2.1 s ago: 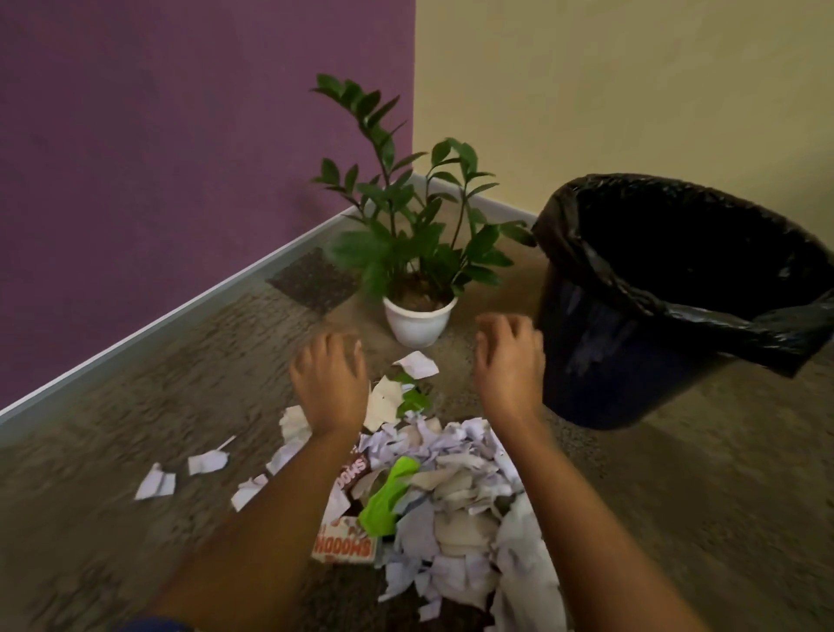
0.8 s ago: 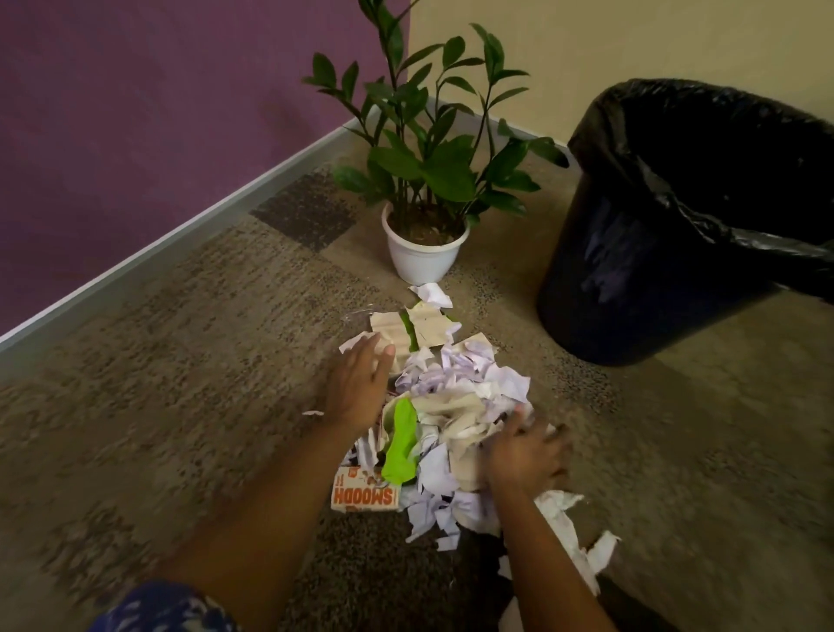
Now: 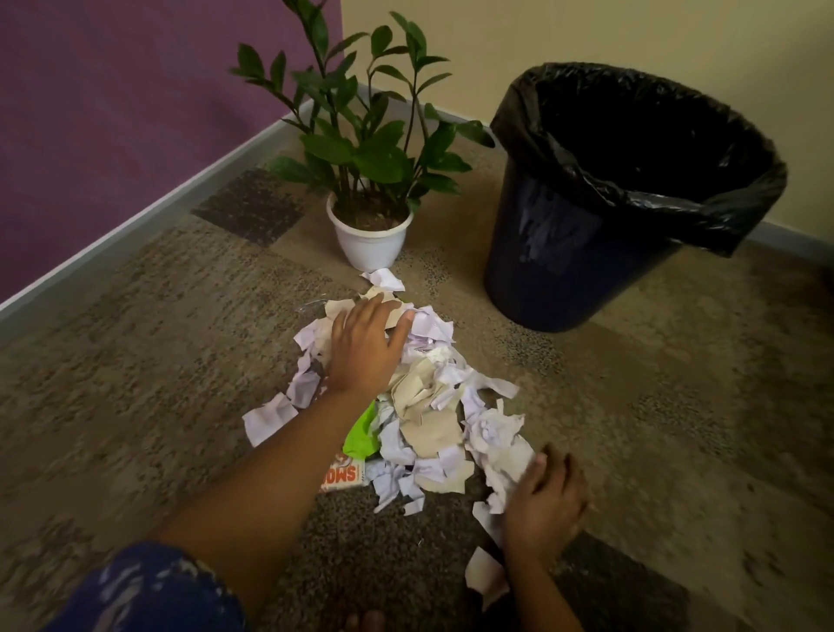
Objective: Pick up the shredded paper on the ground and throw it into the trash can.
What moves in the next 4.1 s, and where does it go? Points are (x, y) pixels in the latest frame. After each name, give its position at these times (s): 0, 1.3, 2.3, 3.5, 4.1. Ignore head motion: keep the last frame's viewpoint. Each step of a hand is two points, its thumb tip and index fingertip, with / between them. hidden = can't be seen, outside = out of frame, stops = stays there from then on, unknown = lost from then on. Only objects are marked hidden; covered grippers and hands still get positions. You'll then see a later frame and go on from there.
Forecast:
pile of torn paper scraps: (417, 397) (417, 387) (412, 385) (421, 389) (447, 395)
handful of white paper scraps: hidden hidden hidden (414, 324) (421, 232)
handful of white and tan scraps: hidden hidden hidden (476, 362) (501, 250)
left hand: (403, 317)/(392, 308) (409, 331)/(402, 326) (398, 328)/(387, 316) (379, 317)/(398, 283) (391, 221)/(406, 217)
right hand: (537, 458)/(546, 453) (458, 447)/(436, 413) (472, 363)/(476, 348) (497, 330)/(488, 306) (533, 213)/(508, 198)

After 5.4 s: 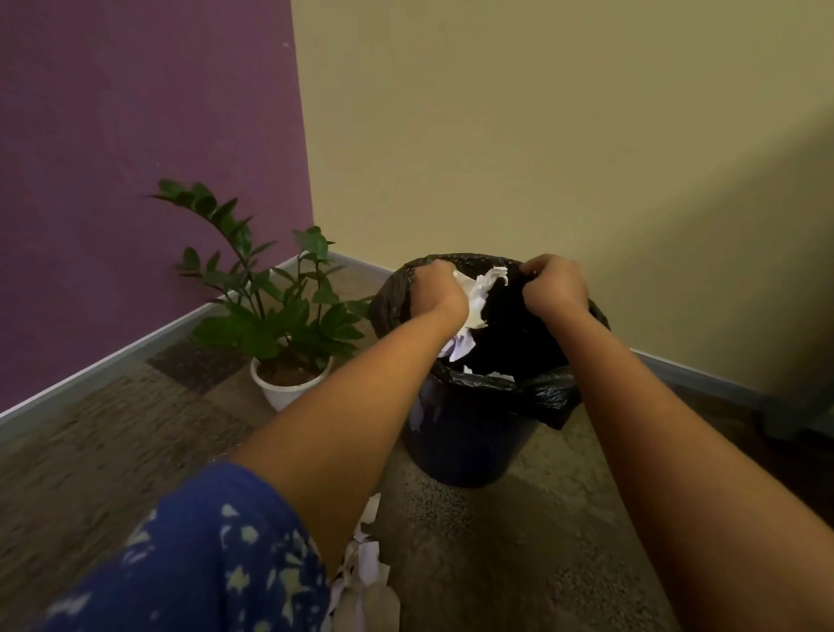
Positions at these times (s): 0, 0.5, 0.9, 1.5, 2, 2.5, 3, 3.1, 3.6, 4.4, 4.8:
pile of torn paper scraps: (365, 580) (365, 580) (365, 580) (307, 552) (302, 554) (312, 572) stops
handful of cream paper scraps: hidden hidden hidden hidden (241, 479) (274, 457) (305, 381) (315, 349) (391, 263) (474, 357) hidden
handful of white paper scraps: hidden hidden hidden hidden (318, 479) (324, 482) (349, 374) (362, 338) (472, 291) hidden hidden
left hand: (454, 288)/(455, 286) (436, 270)/(438, 262) (322, 364)/(315, 347) (318, 514)/(277, 463) (259, 502)/(267, 483) (239, 476)/(255, 456) (277, 389)/(281, 370) (285, 361)/(291, 343) (366, 265)/(367, 251) (495, 330)/(492, 294) (390, 337)/(397, 322)
right hand: (541, 287)/(522, 268) (484, 259)/(474, 244) (379, 339)/(368, 314) (328, 462)/(349, 431) (324, 486)/(318, 455) (343, 467)/(325, 464) (365, 358)/(345, 347) (379, 324)/(359, 313) (487, 279)/(473, 268) (549, 294)/(533, 275) (488, 309)/(475, 284)

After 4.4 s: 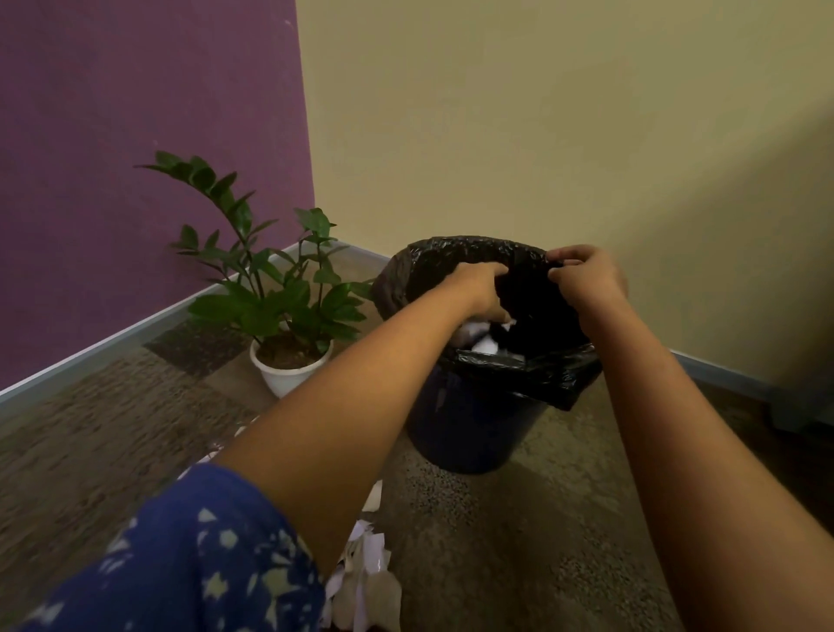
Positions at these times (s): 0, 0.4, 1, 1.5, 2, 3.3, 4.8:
pile of torn paper scraps: (362, 573) (362, 573) (301, 544) (291, 558) (307, 584) stops
lime green scrap: (257, 582) (257, 582) (257, 582) (257, 582) (214, 613) (388, 328) hidden
handful of white paper scraps: hidden hidden hidden (291, 532) (309, 523) (431, 245) hidden
handful of white and tan scraps: hidden hidden hidden (342, 549) (369, 519) hidden hidden
left hand: (503, 310)/(500, 274) (394, 315)/(401, 300) (318, 589)/(298, 499) (280, 542)/(290, 523) (282, 509)/(290, 489) (412, 232)/(411, 211) (291, 397)/(281, 387)
right hand: (558, 274)/(542, 255) (497, 286)/(483, 260) (320, 613)/(325, 509) (354, 554)/(335, 521) (390, 511)/(375, 506) (489, 315)/(505, 290) (344, 377)/(332, 362)

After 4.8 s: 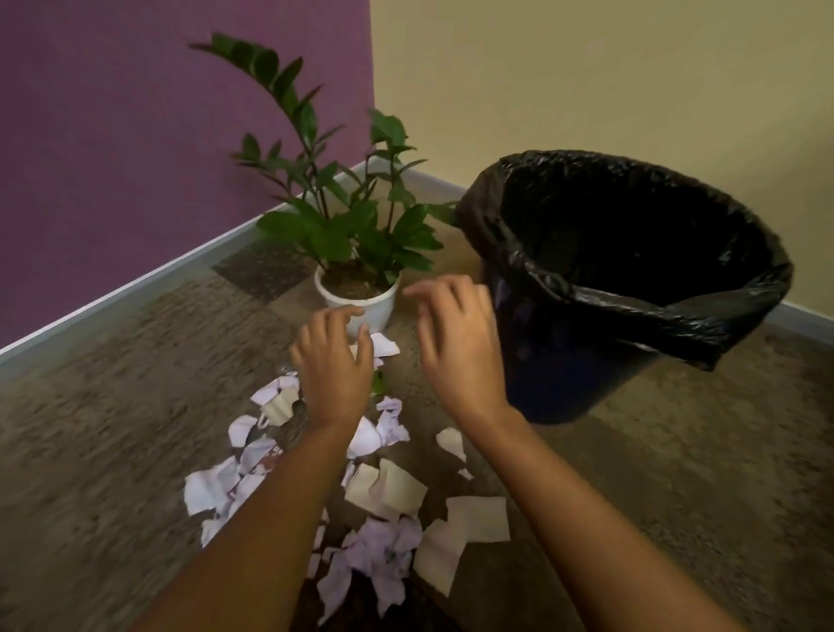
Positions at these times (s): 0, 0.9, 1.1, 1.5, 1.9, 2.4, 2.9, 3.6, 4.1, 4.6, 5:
pile of torn paper scraps: (365, 482) (348, 462) (349, 460) (361, 482) (363, 497) (364, 497) (379, 471) (390, 475) (393, 484) (429, 522) (429, 522)
orange and white Smoodh carton: (239, 569) (239, 569) (239, 569) (239, 569) (239, 569) (261, 544) (284, 519) (288, 517) stops
maroon Smoodh carton: (270, 460) (270, 460) (270, 460) (270, 460) (296, 453) (328, 445) (322, 440) (313, 432) stops
shiny green wrapper: (378, 384) (375, 407) (375, 411) (374, 419) (379, 443) (379, 443) (379, 443) (397, 418) (421, 428) (438, 429) (436, 419)
handful of white paper scraps: hidden hidden hidden hidden hidden hidden hidden hidden (403, 426) (386, 429) (397, 429)
handful of white and tan scraps: hidden hidden hidden hidden hidden hidden hidden hidden (440, 410) (456, 424) (460, 435)
left hand: (360, 329)/(350, 318) (327, 370)/(318, 346) (332, 381)/(333, 357) (361, 413)/(360, 399) (272, 428)/(256, 430) (317, 433)/(301, 418) (351, 420)/(349, 407) (398, 461)/(394, 381) (398, 440)/(407, 408) (421, 444)/(418, 411) (414, 438)/(420, 435)
right hand: (424, 312)/(410, 294) (339, 367)/(337, 351) (349, 371)/(346, 353) (381, 414)/(372, 395) (416, 428)/(417, 400) (439, 437)/(447, 409) (379, 573)/(349, 549) (407, 447)/(416, 374) (424, 451)/(426, 391) (454, 451)/(445, 418) (474, 464)/(451, 434)

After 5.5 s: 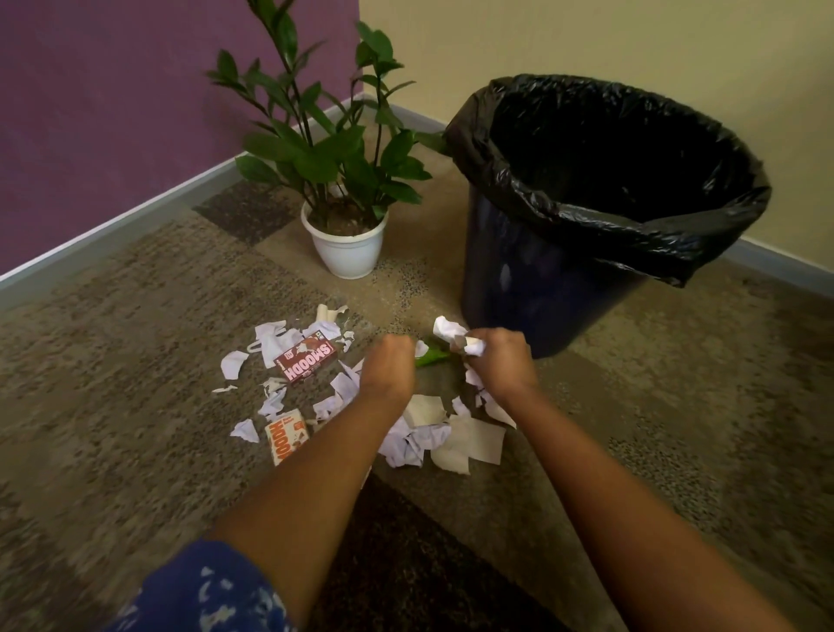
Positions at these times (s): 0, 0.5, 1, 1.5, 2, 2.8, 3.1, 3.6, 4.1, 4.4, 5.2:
pile of torn paper scraps: (410, 424) (410, 424) (410, 424) (410, 424) (410, 424) (400, 418) (343, 401) (354, 394) stops
shiny green wrapper: (433, 353) (423, 223) (528, 11) (588, 83) hidden hidden hidden hidden hidden hidden hidden
handful of white paper scraps: (417, 349) (406, 219) (478, 42) (554, 84) hidden hidden hidden hidden hidden hidden hidden
handful of white and tan scraps: (459, 339) (474, 236) (595, 88) hidden hidden hidden hidden hidden hidden hidden hidden
handful of white and tan scraps: hidden hidden hidden hidden hidden hidden (411, 419) (401, 411) (406, 332) (418, 216) (575, 76)
handful of tan paper scraps: hidden hidden hidden hidden hidden hidden (450, 440) (463, 445) (479, 357) (485, 272) (590, 200)
left hand: (398, 356)/(402, 348) (398, 212)/(393, 195) (475, 28)/(473, 30) (534, 89)/(538, 83) (596, 130)/(588, 103) (433, 448)/(408, 370) (402, 424)/(413, 386) (376, 395)/(387, 382) (364, 327)/(376, 307) (371, 211)/(391, 186) (521, 56)/(553, 51)
right hand: (472, 351)/(459, 347) (473, 244)/(462, 240) (578, 92)/(586, 104) (616, 180)/(650, 124) (692, 124)/(680, 95) (431, 401)/(453, 355) (426, 471)/(432, 387) (444, 449)/(443, 434) (459, 347)/(455, 340) (448, 250)/(450, 241) (568, 169)/(587, 148)

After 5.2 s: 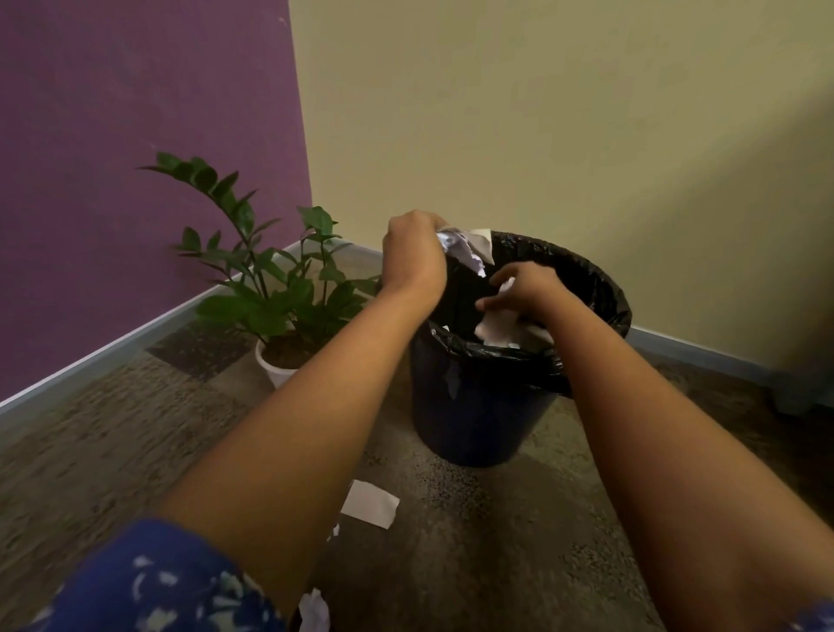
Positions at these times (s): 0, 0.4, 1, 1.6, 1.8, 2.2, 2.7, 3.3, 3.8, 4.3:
pile of torn paper scraps: (358, 515) (358, 515) (358, 515) (358, 515) (358, 515) (240, 533) (244, 552) (245, 566) (248, 560) (240, 573)
maroon Smoodh carton: (253, 499) (253, 499) (253, 499) (253, 499) (253, 499) (253, 499) (247, 521) (250, 521) (267, 520) (267, 515)
handful of white and tan scraps: (467, 248) (483, 331) hidden hidden hidden hidden hidden hidden hidden hidden
left hand: (424, 238)/(449, 231) (470, 302)/(482, 270) (377, 209)/(392, 207) (223, 429)/(214, 414) (235, 471)/(208, 457) (250, 479)/(249, 456) (222, 493)/(223, 476) (179, 521)/(194, 489) (227, 548)/(219, 501) (213, 546)/(218, 526)
right hand: (480, 304)/(494, 285) (552, 275)/(529, 267) (473, 212)/(463, 212) (342, 371)/(348, 356) (333, 446)/(361, 428) (263, 514)/(304, 477) (299, 546)/(288, 509) (321, 538)/(306, 515) (281, 607)/(259, 559) (282, 571)/(273, 567)

